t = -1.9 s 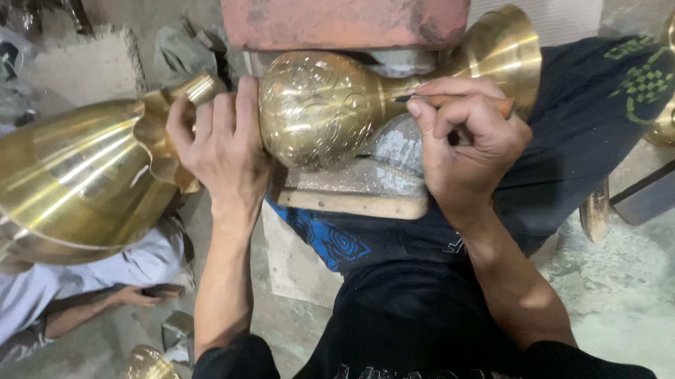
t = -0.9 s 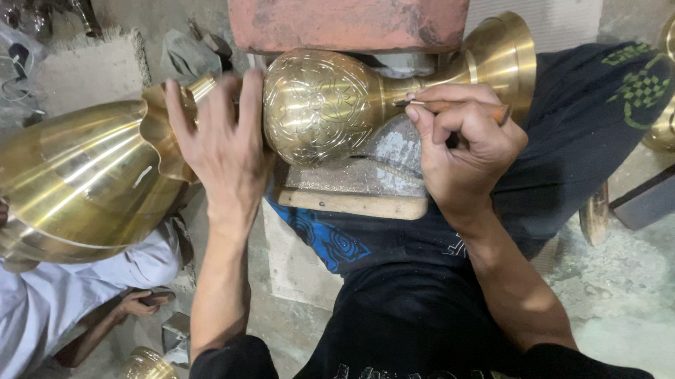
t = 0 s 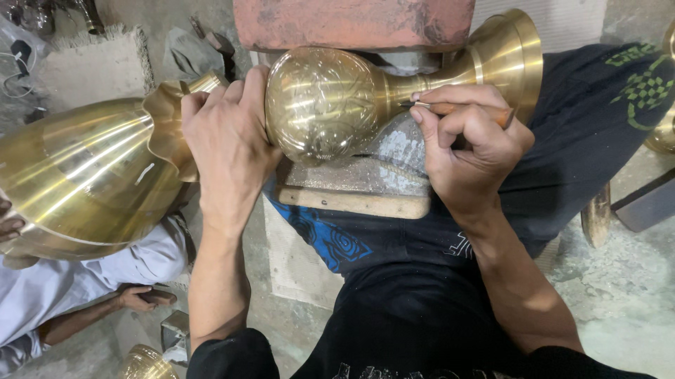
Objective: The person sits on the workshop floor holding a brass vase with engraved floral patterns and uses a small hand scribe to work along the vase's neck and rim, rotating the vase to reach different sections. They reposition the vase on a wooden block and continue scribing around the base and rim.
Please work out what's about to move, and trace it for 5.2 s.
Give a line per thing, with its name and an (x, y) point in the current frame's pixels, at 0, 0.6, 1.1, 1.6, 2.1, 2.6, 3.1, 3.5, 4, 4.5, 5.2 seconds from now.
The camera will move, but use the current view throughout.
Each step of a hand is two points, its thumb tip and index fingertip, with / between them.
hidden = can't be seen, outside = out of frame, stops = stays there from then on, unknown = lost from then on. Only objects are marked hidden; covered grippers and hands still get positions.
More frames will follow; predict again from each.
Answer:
engraved brass vase: (339, 104) (342, 104) (337, 114) (335, 110) (337, 106) (339, 108) (343, 138) (343, 149) (338, 146) (345, 147) (345, 144)
wooden-handled metal scribe: (457, 109) (495, 95) (531, 106) (473, 97) (494, 96) (523, 103) (516, 150) (505, 168) (501, 161) (471, 130) (467, 130)
left hand: (281, 129)/(262, 77) (261, 129)/(257, 80) (278, 135)/(261, 105) (262, 139)/(257, 77) (277, 114)/(257, 89) (264, 117)/(258, 91) (257, 126)/(259, 116) (275, 145)/(261, 132) (269, 141)/(257, 127) (276, 145)/(263, 127) (271, 142)/(261, 127)
right hand: (412, 104)/(440, 139) (452, 99)/(472, 115) (483, 100)/(509, 90) (432, 96)/(445, 91) (449, 91)/(470, 79) (474, 86)/(492, 94) (463, 140)/(480, 154) (453, 158)/(473, 168) (449, 153)/(467, 160) (430, 131)/(443, 132) (424, 123)/(437, 136)

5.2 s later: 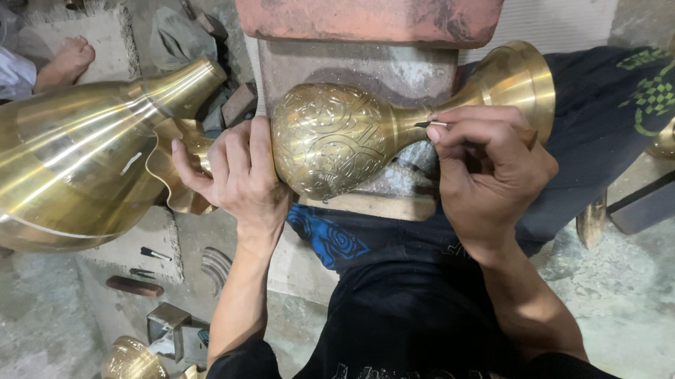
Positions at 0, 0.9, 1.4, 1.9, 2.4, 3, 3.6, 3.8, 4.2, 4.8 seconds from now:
wooden-handled metal scribe: (476, 131) (479, 129) (476, 126) (476, 126) (484, 120) stops
right hand: (431, 121)/(444, 135) (433, 122)/(453, 141) (432, 119)/(451, 140) (431, 118)/(451, 139) (439, 114)/(456, 126) (443, 110)/(458, 129) (438, 111)/(461, 130) (438, 114)/(463, 137) (440, 111)/(462, 133) (440, 111)/(465, 139)

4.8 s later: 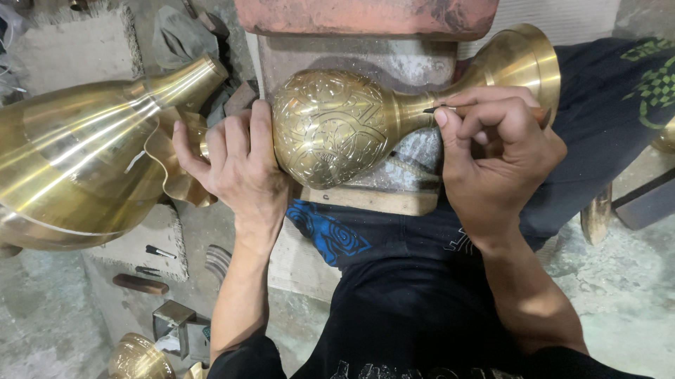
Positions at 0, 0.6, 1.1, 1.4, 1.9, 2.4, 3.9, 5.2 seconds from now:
engraved brass vase: (345, 126) (343, 120) (342, 113) (348, 112) (345, 112) (345, 108) (343, 96) (343, 97)
wooden-handled metal scribe: (485, 112) (487, 107) (487, 102) (491, 99) (487, 105) (488, 97) stops
left hand: (262, 128)/(259, 105) (263, 121)/(260, 98) (236, 106)/(255, 71) (259, 114)/(260, 79) (288, 147)/(265, 72) (253, 112)/(255, 75) (282, 120)/(261, 50) (281, 116)/(270, 47)
right hand: (440, 105)/(466, 134) (439, 101)/(469, 130) (439, 94)/(469, 121) (438, 93)/(472, 125) (438, 96)/(471, 127) (436, 88)/(469, 121) (438, 83)/(470, 120) (440, 83)/(473, 123)

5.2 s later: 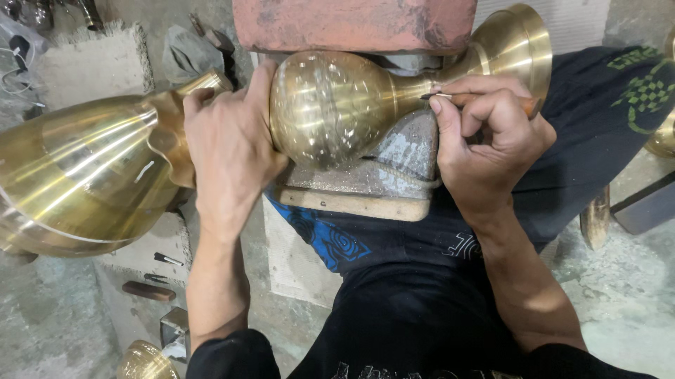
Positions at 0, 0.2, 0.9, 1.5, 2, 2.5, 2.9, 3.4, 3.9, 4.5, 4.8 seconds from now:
left hand: (282, 126)/(270, 62) (272, 131)/(268, 85) (277, 124)/(264, 76) (249, 102)/(259, 65) (289, 116)/(268, 71) (265, 136)/(267, 83) (247, 107)/(256, 76) (270, 140)/(268, 90) (250, 109)/(257, 71) (273, 144)/(263, 88) (270, 133)/(269, 94)

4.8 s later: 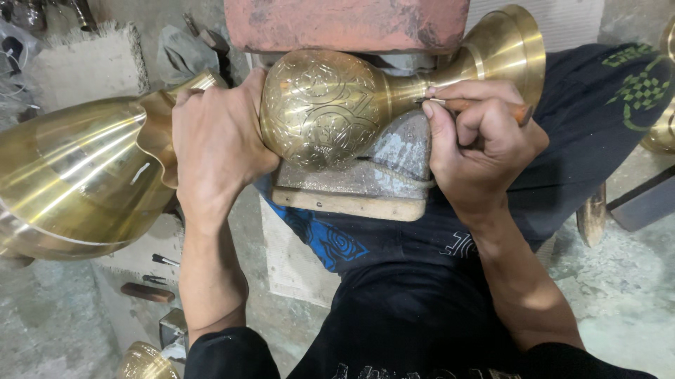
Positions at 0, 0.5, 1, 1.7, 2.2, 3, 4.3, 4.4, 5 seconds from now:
wooden-handled metal scribe: (475, 106) (477, 93) (474, 98) stops
left hand: (266, 134)/(264, 95) (242, 132)/(252, 77) (264, 120)/(253, 73) (265, 113)/(253, 80) (289, 128)/(257, 82) (271, 137)/(259, 95) (257, 104)/(253, 69) (257, 113)/(254, 79) (266, 123)/(260, 74)
right hand: (426, 99)/(462, 139) (432, 91)/(455, 106) (429, 94)/(448, 108) (422, 94)/(451, 121) (428, 100)/(458, 135) stops

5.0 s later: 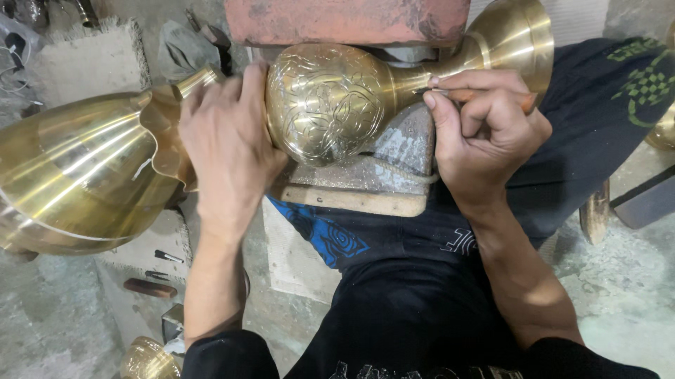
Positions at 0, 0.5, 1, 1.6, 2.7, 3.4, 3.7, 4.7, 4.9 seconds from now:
left hand: (267, 118)/(261, 68) (261, 105)/(255, 69) (272, 131)/(264, 70) (260, 105)/(253, 71) (275, 123)/(256, 80) (260, 105)/(254, 65) (280, 131)/(261, 79) (284, 121)/(255, 72) (287, 140)/(257, 74)

